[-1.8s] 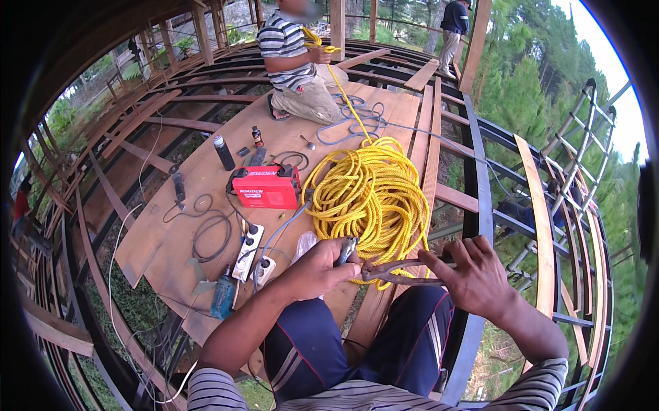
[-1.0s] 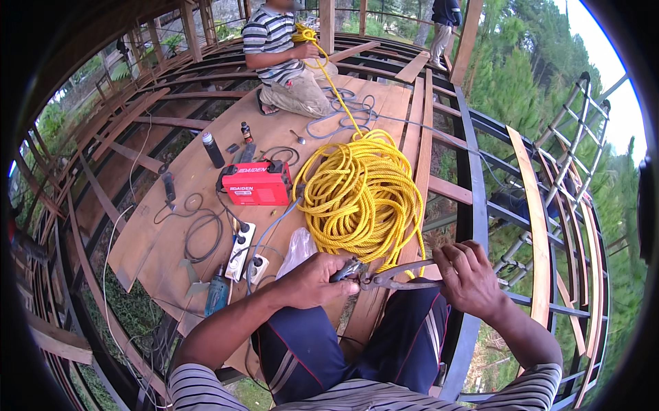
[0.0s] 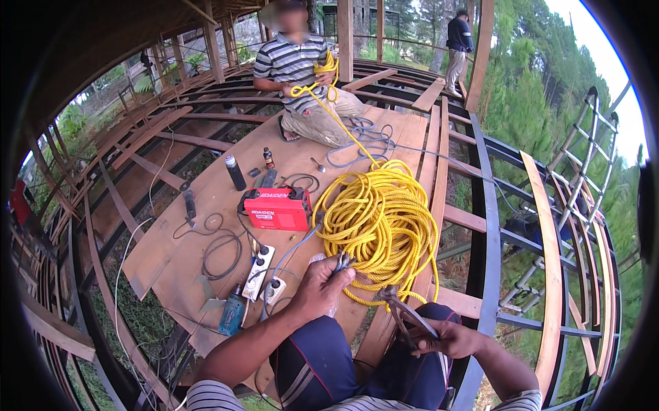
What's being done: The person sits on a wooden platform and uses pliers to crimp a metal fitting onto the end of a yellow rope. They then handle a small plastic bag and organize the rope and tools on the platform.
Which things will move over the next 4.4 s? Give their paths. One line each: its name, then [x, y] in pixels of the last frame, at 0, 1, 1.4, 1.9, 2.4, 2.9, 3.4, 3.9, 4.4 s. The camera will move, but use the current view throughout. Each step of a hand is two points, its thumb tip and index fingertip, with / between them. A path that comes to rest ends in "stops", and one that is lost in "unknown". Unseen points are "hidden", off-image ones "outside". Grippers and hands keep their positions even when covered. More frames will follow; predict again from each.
rusty metal pincer pliers: [405, 313] [404, 269] [410, 262] [388, 265] [391, 278] [397, 312] [387, 290] [372, 292] [379, 286]
blue-gray electrical cable with spliced ends: [341, 264] [348, 263] [324, 259] [332, 258] [345, 271] [353, 275] [343, 261] [334, 260] [343, 266]
left hand: [354, 272]/[356, 276] [358, 273]/[364, 269] [335, 268]/[338, 270] [341, 269]/[343, 271] [349, 275]/[350, 276] [359, 283]/[363, 285] [348, 271]/[345, 277] [338, 271]/[343, 268] [345, 275]/[345, 265]
right hand: [418, 348]/[403, 322] [447, 289]/[423, 266] [446, 289]/[429, 262] [429, 286]/[408, 262] [433, 283]/[419, 259] [436, 351]/[413, 338] [404, 311]/[403, 295] [386, 332]/[371, 312] [406, 308]/[390, 278]

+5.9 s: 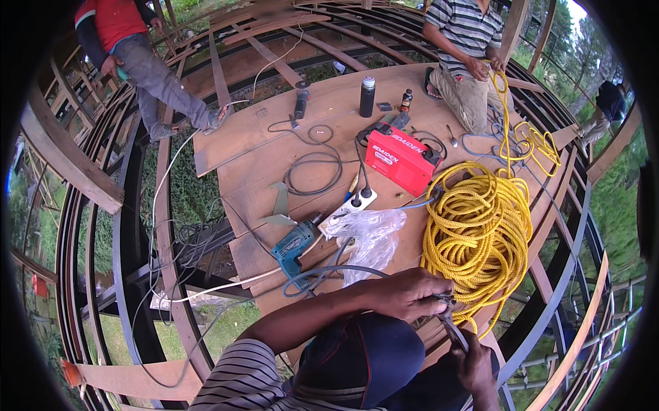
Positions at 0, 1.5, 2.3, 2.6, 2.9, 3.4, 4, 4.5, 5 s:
rusty metal pincer pliers: [453, 331] [418, 259] stops
blue-gray electrical cable with spliced ends: [441, 300] [343, 223] [417, 223] [415, 219] [367, 211] [398, 207] [305, 214] [434, 194] [529, 231]
clear plastic bag: [369, 236] [369, 236] [369, 236] [369, 236] [369, 236] [369, 236] [366, 224] [443, 244] [484, 262]
left hand: [444, 311]/[440, 301] [353, 229]/[342, 218] [411, 239]/[411, 228] [412, 235]/[408, 229] [358, 223]/[369, 220] [390, 227]/[396, 226] [308, 226]/[314, 218] [447, 205]/[444, 215] [540, 261]/[530, 255]
right hand: [447, 353]/[452, 339] [351, 239]/[358, 212] [439, 237]/[441, 228] [429, 229]/[438, 226] [400, 211]/[404, 203] [404, 193]/[380, 206] [354, 239]/[383, 220] [522, 260]/[514, 253] [572, 278]/[569, 263]

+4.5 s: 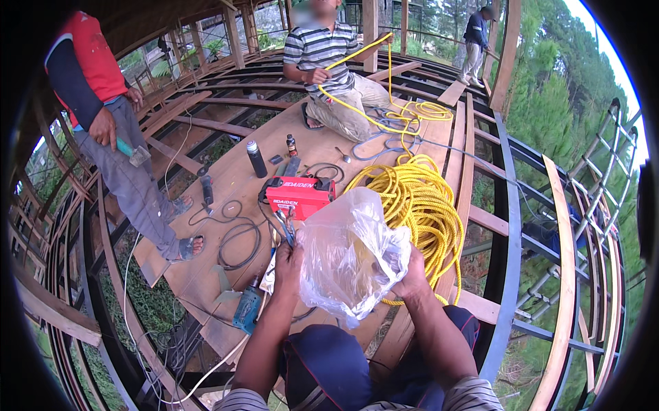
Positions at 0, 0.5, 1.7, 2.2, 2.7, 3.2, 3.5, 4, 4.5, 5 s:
blue-gray electrical cable with spliced ends: [288, 231] [367, 219] [217, 270] [214, 307] [293, 258] [356, 267] [359, 266] [369, 268] [372, 263] [360, 276]
clear plastic bag: [350, 255] [408, 257] [284, 290] [265, 310] [348, 279] [386, 300] [377, 304] [404, 286] [377, 311] [379, 298]
left hand: [297, 235]/[310, 240] [396, 235]/[389, 234] [238, 272]/[232, 278] [244, 308]/[232, 312] [326, 275]/[302, 284] [410, 283]/[401, 264] [401, 278]/[393, 270] [364, 276]/[384, 283] [381, 282]/[383, 276] [354, 294]/[365, 289]
right hand: [399, 238]/[384, 238] [465, 222]/[447, 215] [329, 288]/[324, 289] [322, 262]/[323, 262] [376, 235]/[375, 242] [417, 254]/[414, 251] [388, 304]/[381, 268] [410, 271]/[430, 231] [379, 271]/[392, 269] [383, 274]/[377, 256]

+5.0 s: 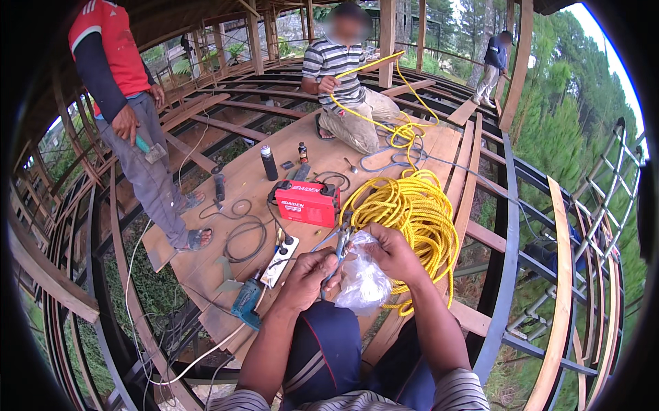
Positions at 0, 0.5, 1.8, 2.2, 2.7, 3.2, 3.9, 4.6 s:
blue-gray electrical cable with spliced ends: [342, 245] [346, 250] [373, 259] [351, 265] [335, 248] [315, 250] [278, 287] hidden
clear plastic bag: [361, 277] [350, 288] [330, 232] [337, 254] [328, 233] [335, 282] [328, 272] [315, 237]
left hand: [335, 256]/[346, 258] [340, 258]/[344, 262] [354, 287]/[353, 283] [340, 279]/[329, 267] [325, 266]/[327, 266] [306, 261]/[314, 259] [344, 297]/[349, 273] [317, 267]/[329, 268]
right hand: [363, 251]/[359, 236] [339, 258]/[339, 235] [345, 249]/[338, 244] [355, 273]/[344, 275] [343, 271]/[347, 255] [341, 278]/[337, 285] [353, 245]/[341, 242] [341, 289]/[310, 248]

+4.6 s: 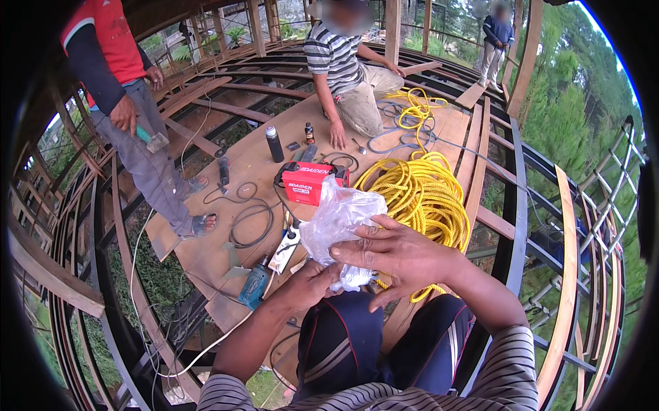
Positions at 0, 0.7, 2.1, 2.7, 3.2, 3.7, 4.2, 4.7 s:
blue-gray electrical cable with spliced ends: hidden hidden [315, 252] [323, 253] [311, 251] [324, 245] [318, 247] [330, 249]
clear plastic bag: [340, 228] [370, 257] [359, 256] [335, 216] [322, 264] [330, 254] [323, 250] [338, 272]
left hand: [341, 262]/[353, 262] [365, 261]/[364, 258] [363, 282]/[363, 260] [333, 253]/[334, 270] [303, 249]/[316, 259] [318, 262]/[332, 263] [311, 265]/[316, 257] [331, 258]/[341, 244]
right hand: [369, 287]/[338, 244] [371, 258]/[367, 251] [401, 259]/[378, 229] [377, 253]/[368, 221] [326, 268]/[332, 266] [331, 253]/[331, 248] [323, 258]/[318, 252] [335, 255]/[327, 268]

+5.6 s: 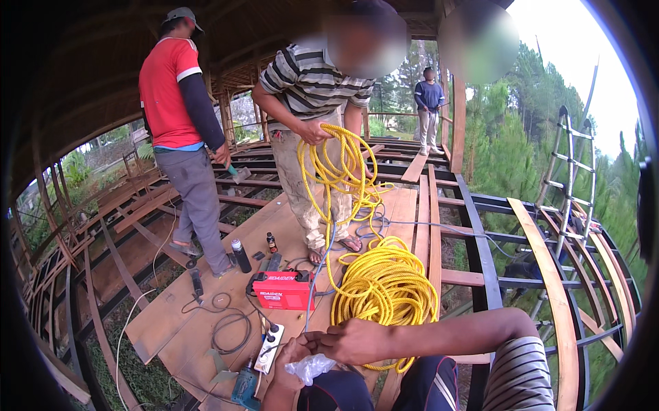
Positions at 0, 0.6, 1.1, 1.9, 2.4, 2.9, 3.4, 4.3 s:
blue-gray electrical cable with spliced ends: [307, 331] [354, 328] [338, 337] [332, 328] [328, 341] [320, 353] [323, 336] [326, 366]
clear plastic bag: [310, 367] [359, 345] [360, 357] [325, 353] [340, 356] [339, 357] [353, 347] [334, 352]
left hand: [287, 336]/[319, 335] [393, 367]/[367, 348] [379, 369]/[359, 349] [312, 332]/[325, 332] [344, 363]/[338, 350] [333, 352]/[336, 352] [350, 340]/[358, 339] [316, 340]/[336, 337]
right hand: [336, 354]/[321, 345] [363, 355]/[371, 347] [348, 364]/[345, 365] [321, 358]/[323, 323] [349, 356]/[343, 342] [338, 376]/[342, 373] [349, 359]/[345, 368] [339, 352]/[331, 343]

